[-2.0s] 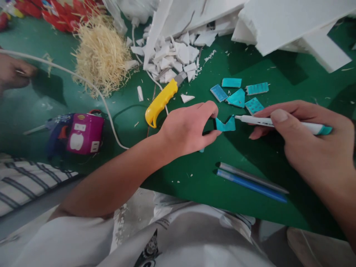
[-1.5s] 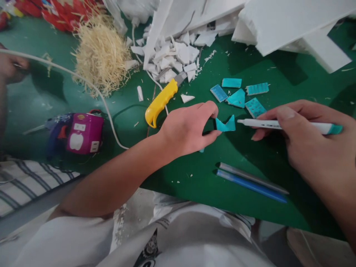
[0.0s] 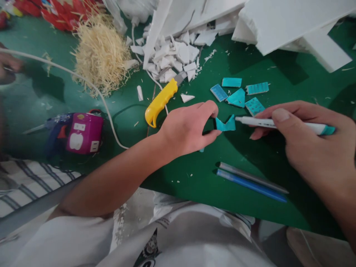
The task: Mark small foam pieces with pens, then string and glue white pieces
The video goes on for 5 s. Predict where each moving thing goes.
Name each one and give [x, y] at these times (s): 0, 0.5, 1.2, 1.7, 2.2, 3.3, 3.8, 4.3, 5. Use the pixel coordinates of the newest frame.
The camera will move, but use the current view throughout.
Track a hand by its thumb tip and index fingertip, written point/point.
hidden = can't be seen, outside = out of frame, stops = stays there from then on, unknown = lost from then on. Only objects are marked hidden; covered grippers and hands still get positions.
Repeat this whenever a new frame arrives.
white marker with teal end: [285, 125] [287, 126] [287, 132] [289, 126] [294, 129] [286, 126] [291, 132] [288, 133] [286, 133]
right hand: [268, 109]/[256, 119] [272, 110]/[256, 123] [262, 112]/[253, 130] [276, 106]/[258, 122] [274, 110]/[260, 126] [276, 108]/[256, 123] [270, 110]/[258, 131] [270, 111]/[256, 130] [265, 113]/[255, 130]

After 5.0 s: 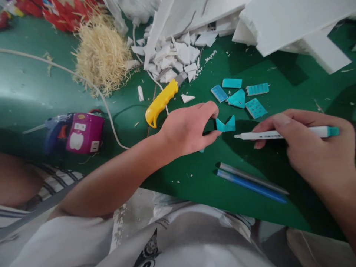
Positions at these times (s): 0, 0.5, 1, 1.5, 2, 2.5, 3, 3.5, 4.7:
white marker with teal end: [286, 134] [278, 129] [282, 133] [285, 133] [280, 130] [282, 135] [280, 130] [289, 131] [286, 124]
right hand: [266, 114]/[255, 131] [262, 116]/[252, 129] [263, 112]/[253, 130] [265, 113]/[254, 130] [263, 113]/[252, 127] [262, 117]/[251, 133] [262, 115]/[252, 127] [269, 111]/[256, 128] [271, 107]/[258, 120]

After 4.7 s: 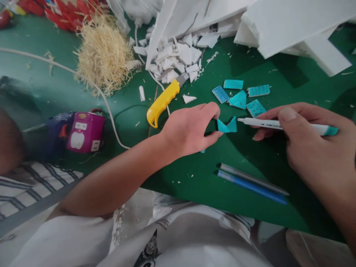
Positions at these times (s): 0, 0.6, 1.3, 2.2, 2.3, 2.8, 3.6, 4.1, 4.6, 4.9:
white marker with teal end: [288, 125] [295, 132] [290, 127] [299, 131] [299, 131] [299, 131] [300, 132] [300, 132] [302, 134] [298, 139]
translucent teal marker cap: [203, 151] [203, 151] [203, 151] hidden hidden hidden [201, 155] [213, 147] [230, 135] [232, 139]
left hand: [215, 132]/[211, 120] [215, 132]/[211, 121] [215, 132]/[211, 122] [207, 132]/[220, 122] [207, 132]/[218, 122] [211, 131]/[224, 105] [203, 157]/[197, 141] [194, 140]/[206, 137] [217, 135]/[217, 144] [224, 138]/[222, 147]
right hand: [273, 109]/[259, 121] [275, 110]/[262, 128] [276, 109]/[259, 122] [285, 114]/[267, 129] [285, 114]/[268, 129] [285, 113]/[267, 129] [286, 112]/[266, 127] [286, 113]/[268, 128] [292, 116]/[272, 131] [295, 127]/[271, 136]

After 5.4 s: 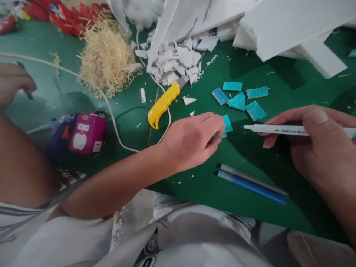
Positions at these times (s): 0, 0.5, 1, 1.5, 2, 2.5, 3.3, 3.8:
white marker with teal end: [301, 131] [290, 142] [290, 143] [305, 146] [322, 157] [261, 166] [259, 165] [258, 157]
translucent teal marker cap: [221, 136] [229, 138] [227, 140] [245, 142] [255, 150] [235, 159] [235, 157] [226, 165]
grey pen: [254, 179] [254, 179] [254, 179] [254, 179] [254, 179] [254, 179] [254, 179] [254, 153]
translucent grey pen cap: [228, 168] [228, 168] [228, 168] [228, 168] [228, 168] [228, 168] [231, 155] [233, 144]
left hand: [213, 136]/[215, 139] [220, 137]/[221, 143] [228, 143]/[230, 142] [244, 145]/[239, 145] [252, 153]/[249, 158] [235, 157]/[235, 161] [229, 161]/[220, 166] [237, 146]/[234, 144]
right hand: [293, 111]/[273, 125] [281, 132]/[261, 139] [277, 140]/[262, 139] [301, 150]/[279, 140] [314, 147]/[282, 146] outside/[302, 125] [312, 131]/[285, 136] [260, 159]/[263, 140]

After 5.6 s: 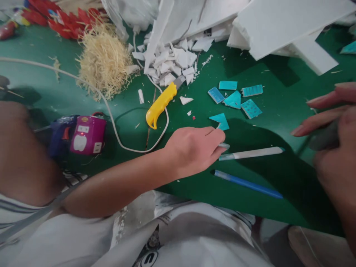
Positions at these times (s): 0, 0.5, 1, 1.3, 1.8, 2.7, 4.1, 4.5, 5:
notched teal foam piece: [221, 121] [221, 121] [221, 121] [221, 122] [223, 130] stops
white marker with teal end: [252, 154] [252, 157] [248, 174] stops
grey pen: hidden [333, 127] [316, 125] [299, 140] [288, 133] [277, 131] [277, 136] stops
left hand: [222, 147]/[214, 146] [225, 158]/[222, 161] [221, 135]/[216, 113] [217, 131]/[215, 116] [216, 137]/[217, 123] stops

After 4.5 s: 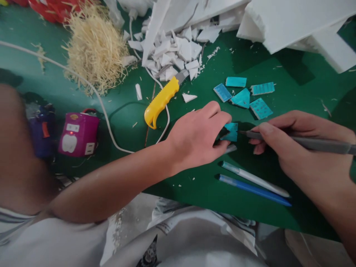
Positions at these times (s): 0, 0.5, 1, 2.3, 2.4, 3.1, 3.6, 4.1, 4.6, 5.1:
grey pen: [298, 142] [296, 142] [295, 145] [291, 136] [291, 135] [295, 138] [293, 141] [293, 142] [297, 148] [295, 148]
right hand: [255, 123]/[255, 135] [254, 123]/[256, 135] [254, 128]/[257, 140] [246, 120]/[252, 129] [246, 121]/[252, 129] [250, 122]/[255, 132] [248, 126]/[253, 135] [248, 126]/[254, 135] [251, 130]/[254, 137] [248, 131]/[251, 139]

